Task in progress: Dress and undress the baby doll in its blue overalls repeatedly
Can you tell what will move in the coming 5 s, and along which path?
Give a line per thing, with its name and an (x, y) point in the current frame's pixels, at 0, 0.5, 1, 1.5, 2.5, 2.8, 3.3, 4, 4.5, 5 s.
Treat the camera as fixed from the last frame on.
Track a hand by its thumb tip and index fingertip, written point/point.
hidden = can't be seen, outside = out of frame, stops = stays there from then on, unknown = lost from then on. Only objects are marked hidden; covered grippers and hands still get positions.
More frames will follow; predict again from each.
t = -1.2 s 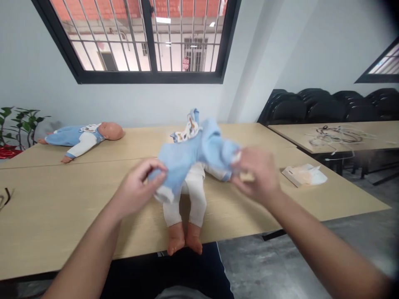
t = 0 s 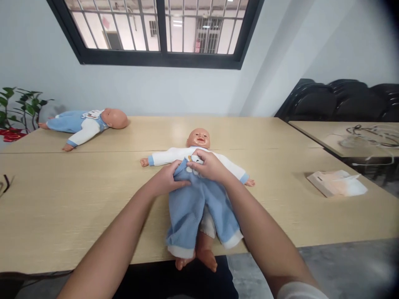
blue doll overalls: (199, 195) (197, 196) (200, 199) (200, 192) (202, 193) (202, 195) (206, 211) (213, 238) (189, 219) (186, 232)
left hand: (190, 180)/(187, 168) (187, 170)/(188, 167) (189, 190)/(188, 188) (185, 182)/(181, 186) (182, 197)/(186, 190) (183, 197)/(192, 185) unknown
right hand: (186, 162)/(192, 162) (190, 183)/(195, 178) (192, 188)/(188, 185) (188, 176)/(187, 172) (189, 185)/(182, 175) (191, 188)/(188, 187) (183, 192)/(172, 195) (187, 182)/(175, 175) (201, 175)/(193, 154) (187, 187)/(180, 179)

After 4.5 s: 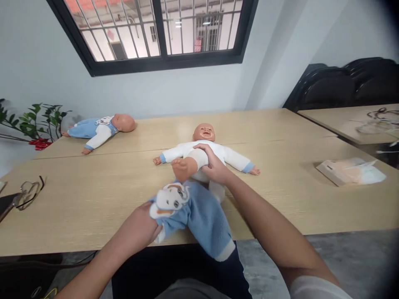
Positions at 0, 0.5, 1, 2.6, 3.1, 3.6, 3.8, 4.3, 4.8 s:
blue doll overalls: (193, 209) (190, 219) (190, 214) hidden (181, 208) (198, 174) (199, 177) (201, 179) (202, 181)
left hand: (163, 219)/(173, 213) (153, 208)/(148, 206) (155, 200)/(149, 194) unknown
right hand: (202, 168)/(194, 149) (190, 180)/(184, 173) (188, 179)/(185, 171) (182, 181)/(181, 172) (180, 192)/(180, 191) (218, 140)/(214, 142) (211, 153)/(205, 149) (209, 146)/(200, 154) (212, 157)/(206, 156)

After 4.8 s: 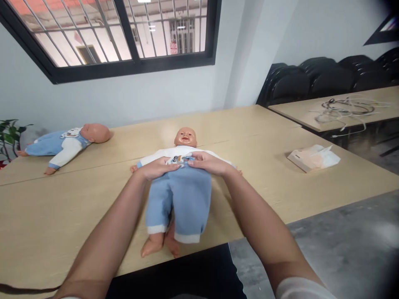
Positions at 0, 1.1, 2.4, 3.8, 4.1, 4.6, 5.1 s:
blue doll overalls: (180, 188) (183, 185) (183, 185) (204, 225) (203, 218) (210, 212) (206, 220)
left hand: (181, 166)/(184, 165) (181, 160)/(186, 156) (183, 171)/(189, 167) (200, 234)/(203, 226) (210, 214)/(209, 194) (213, 210)/(214, 213) (213, 207)/(226, 194)
right hand: (187, 162)/(182, 161) (194, 171)/(184, 166) (191, 166)/(183, 162) (213, 174)/(217, 164) (212, 174)/(215, 167) (214, 177)/(216, 173) (216, 174)/(209, 180)

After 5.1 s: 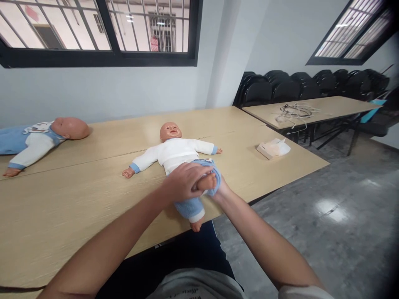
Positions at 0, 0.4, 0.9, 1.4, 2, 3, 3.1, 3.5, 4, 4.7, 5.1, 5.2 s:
blue doll overalls: (198, 198) (198, 192) (193, 170) (196, 173) (194, 176) (190, 173) (190, 173) (190, 172) (191, 168) (193, 170) (183, 174) (183, 174)
left hand: (203, 187)/(214, 175) (204, 180)/(208, 167) (221, 215)/(220, 199) unknown
right hand: (204, 161)/(198, 167) (214, 168)/(204, 165) (197, 145)/(200, 145) (222, 189)/(216, 178) (231, 190)/(230, 183) (214, 209)/(216, 200) (210, 212)/(214, 201) (220, 196)/(220, 194) (232, 185)/(236, 191) (196, 235)/(206, 227) (169, 252)/(164, 237) (179, 239)/(174, 227)

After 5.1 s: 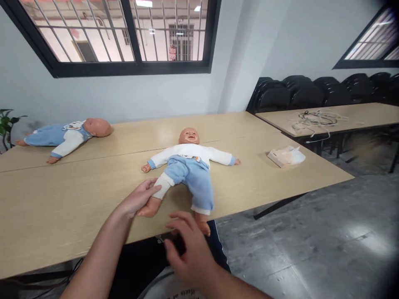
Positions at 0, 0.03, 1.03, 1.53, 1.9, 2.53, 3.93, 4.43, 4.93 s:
baby doll in white clothes: (189, 163) (189, 163) (184, 163) (179, 167) (181, 168) (184, 167) (189, 162) stops
blue doll overalls: (190, 173) (190, 173) (176, 175) (168, 176) (170, 177) (178, 177) (189, 170) (195, 166) (194, 168)
left hand: (163, 184)/(164, 180) (161, 184)/(161, 180) (166, 211)/(161, 192) (134, 195)/(142, 189) (134, 201)/(141, 193) (142, 217)/(148, 207) (206, 219)/(201, 203) (193, 180)/(193, 179) (171, 158)/(172, 155)
right hand: (171, 238)/(167, 224) (180, 228)/(176, 217) (192, 182)/(192, 182) (194, 182)/(193, 181) (196, 183)/(195, 181) (205, 172)/(207, 174) (202, 162)/(203, 161) (207, 158)/(209, 159) (168, 144)/(165, 143)

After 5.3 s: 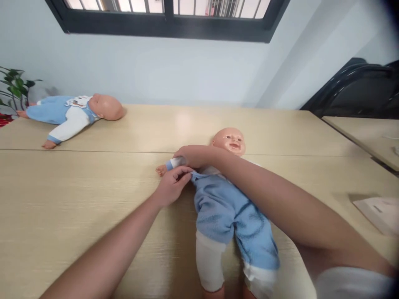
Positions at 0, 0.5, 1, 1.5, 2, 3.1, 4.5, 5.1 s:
baby doll in white clothes: (224, 189) (222, 187) (225, 187) (223, 195) (223, 199) (226, 201) (224, 198) (223, 197)
blue doll overalls: (229, 208) (225, 206) (225, 205) (222, 217) (222, 218) hidden (217, 212) (217, 207)
left hand: (191, 173)/(194, 172) (192, 180)/(194, 172) (184, 174)/(183, 172) (185, 171)/(179, 171) (195, 190)/(192, 171) (195, 200)/(196, 185) (170, 166)/(171, 161) (170, 167)/(171, 162)
right hand: (185, 166)/(180, 166) (209, 152)/(194, 133) (207, 164)/(193, 155) (191, 180)/(189, 184) (190, 161)/(193, 168) unknown

